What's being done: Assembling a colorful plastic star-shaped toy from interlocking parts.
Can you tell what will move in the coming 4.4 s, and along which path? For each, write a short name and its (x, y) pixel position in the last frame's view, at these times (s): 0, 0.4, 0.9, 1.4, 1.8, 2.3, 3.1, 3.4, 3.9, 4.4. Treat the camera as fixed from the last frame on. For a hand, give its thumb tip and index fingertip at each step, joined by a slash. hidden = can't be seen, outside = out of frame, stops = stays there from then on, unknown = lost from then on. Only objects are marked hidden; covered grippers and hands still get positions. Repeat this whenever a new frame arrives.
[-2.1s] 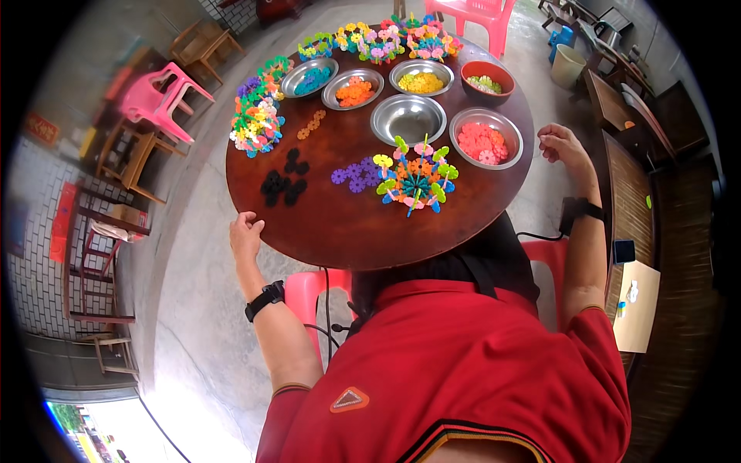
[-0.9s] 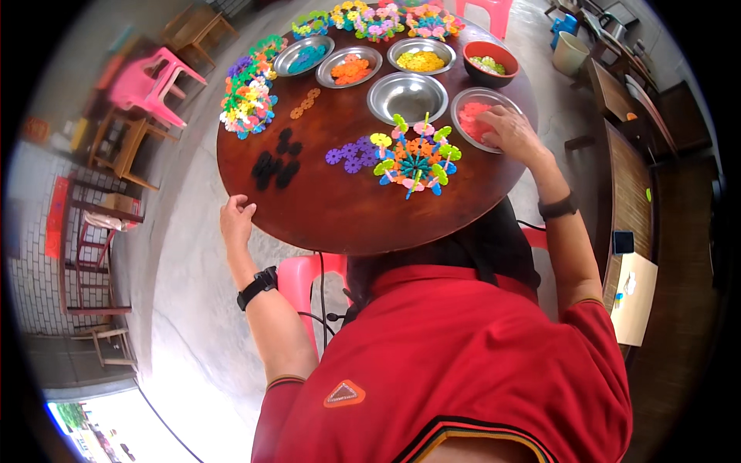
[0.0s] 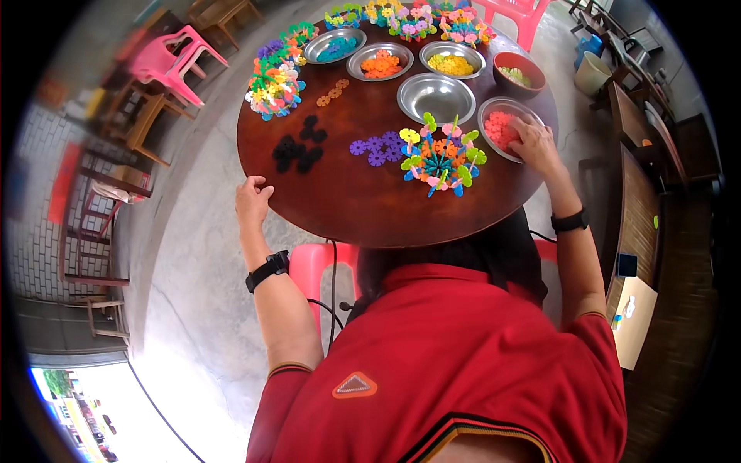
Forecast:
right hand: (515, 148)/(513, 134) (513, 145)/(513, 132) (520, 124)/(524, 120) (518, 127)/(521, 123) (518, 127)/(521, 124) (522, 128)/(527, 128) (525, 129)/(527, 127) (526, 127)/(528, 127) stops

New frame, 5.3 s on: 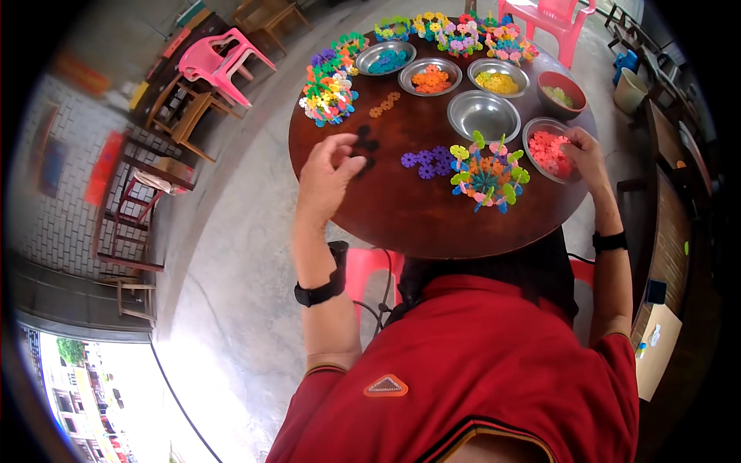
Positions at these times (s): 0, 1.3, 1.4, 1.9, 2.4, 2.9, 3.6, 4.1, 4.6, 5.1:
multicolored star-shaped toy assembly: (487, 175) (487, 175) (487, 175) (487, 175) (484, 166) (483, 170) (485, 171) (479, 171) (475, 169) (474, 168)
left hand: (362, 166)/(355, 144) (552, 277)/(558, 251) (484, 172)/(486, 155) (485, 211)/(475, 185) (472, 184)/(466, 177) (466, 178)/(466, 171) (474, 188)/(473, 175) (463, 181)/(464, 174) (457, 182)/(460, 170) (458, 185)/(458, 172)
right hand: (563, 145)/(564, 142) (555, 143)/(558, 135) (561, 144)/(564, 137) (555, 148)/(558, 139) (553, 147)/(555, 141) (486, 147)/(483, 138) (492, 152)/(488, 147) (489, 151)/(484, 147) (481, 148)/(479, 146) (481, 148)/(478, 146)

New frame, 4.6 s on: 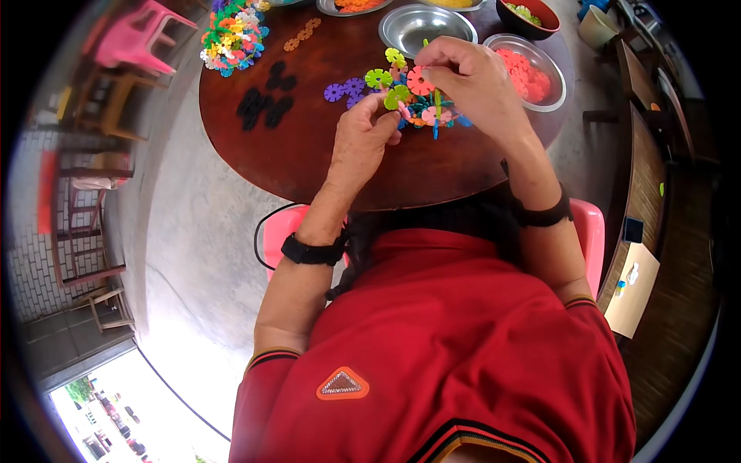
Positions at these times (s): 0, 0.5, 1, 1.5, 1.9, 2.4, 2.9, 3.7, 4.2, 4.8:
multicolored star-shaped toy assembly: (419, 95) (418, 93) (419, 96) (418, 96) (411, 97) (415, 105) (406, 97) (440, 105) (440, 115) (448, 114)
pink flower-shaped plastic disc: (420, 81) (418, 82) (420, 86) (415, 98) (424, 102) (429, 106) (419, 107) (441, 128) (446, 140) (453, 137)
left hand: (398, 112)/(400, 97) (399, 116)/(398, 99) (402, 122)/(400, 103) (407, 121)/(395, 116) (408, 124)/(400, 121) (409, 130)/(406, 129) (400, 125)/(396, 115) (398, 110)/(389, 109) (402, 118)/(394, 111) (406, 131)/(398, 124)
right hand: (425, 68)/(423, 66) (426, 67)/(421, 66) (427, 72)/(422, 71) (422, 86)/(422, 82) (428, 93)/(434, 89) (432, 98)/(436, 96) (424, 98)/(426, 96) (507, 54)/(501, 39) (464, 42)/(459, 27) (517, 83)/(523, 78)

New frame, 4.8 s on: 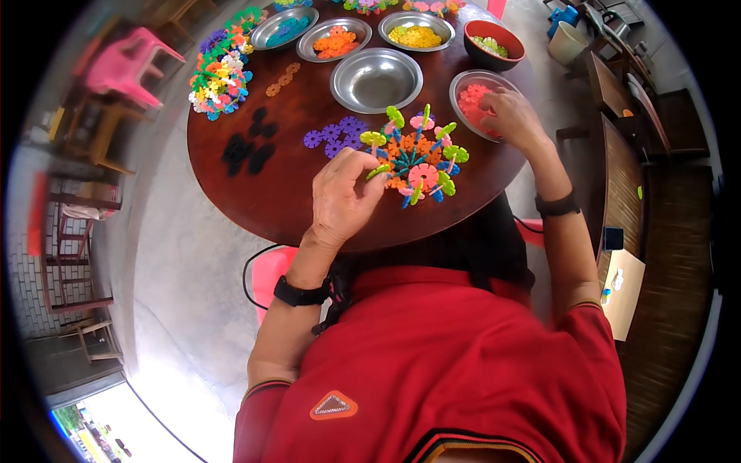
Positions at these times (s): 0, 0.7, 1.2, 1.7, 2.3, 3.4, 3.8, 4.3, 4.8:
multicolored star-shaped toy assembly: (415, 159) (415, 157) (411, 161) (408, 163) (410, 160) (416, 161) (415, 155) (396, 158) (396, 159)
pink flower-shaped plastic disc: hidden hidden (403, 133) (386, 145) (396, 155) (406, 160) (404, 158) (393, 171) (380, 177)
left hand: (379, 174)/(372, 168) (377, 173)/(373, 169) (374, 171)/(368, 163) (370, 166)/(364, 158) (382, 168)/(379, 163) (392, 177)/(383, 180) (396, 175)/(385, 175) (371, 159)/(364, 155) (366, 158)/(355, 156)
right hand: (484, 116)/(490, 110) (475, 107)/(480, 108) (411, 124)/(409, 117) (395, 135)/(391, 129) (401, 151)/(406, 144) (410, 157)/(416, 150) (410, 153)/(415, 151) (407, 147)/(406, 139) (476, 107)/(478, 97)

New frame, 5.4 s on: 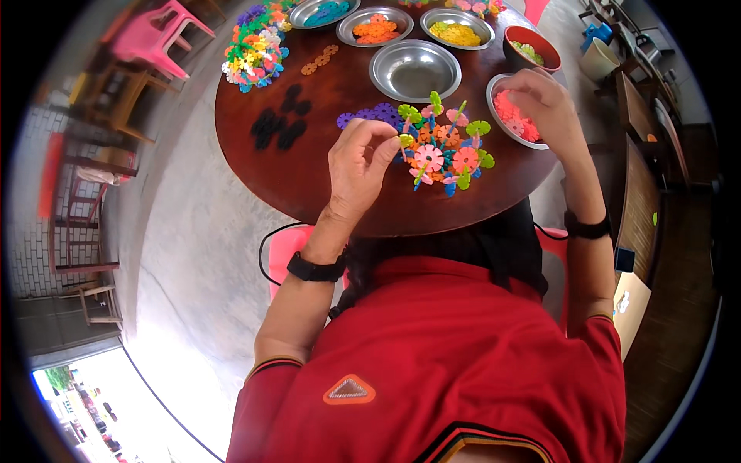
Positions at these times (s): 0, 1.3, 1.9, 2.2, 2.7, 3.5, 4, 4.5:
pink flower-shaped plastic disc: (465, 160) (469, 162) (473, 163) hidden hidden (482, 142) stops
pink flower-shaped plastic disc: (428, 159) (437, 158) (442, 160) (448, 166) (452, 175) (474, 170) stops
pink flower-shaped plastic disc: hidden (424, 138) (429, 137) (432, 145) (428, 158) (445, 168) stops
left hand: (393, 135)/(389, 134) (406, 146)/(401, 140) (410, 148)/(409, 142) (416, 154)/(414, 149) (400, 132)/(390, 115) (415, 159)/(408, 155) (392, 140)/(390, 132) (408, 162)/(402, 156)
right hand: (509, 96)/(506, 91) (423, 128)/(429, 121) (432, 136)/(435, 127) (435, 140)/(436, 132) (430, 151)/(430, 144) (515, 128)/(523, 115) (508, 95)/(509, 86) (518, 97)/(519, 90)

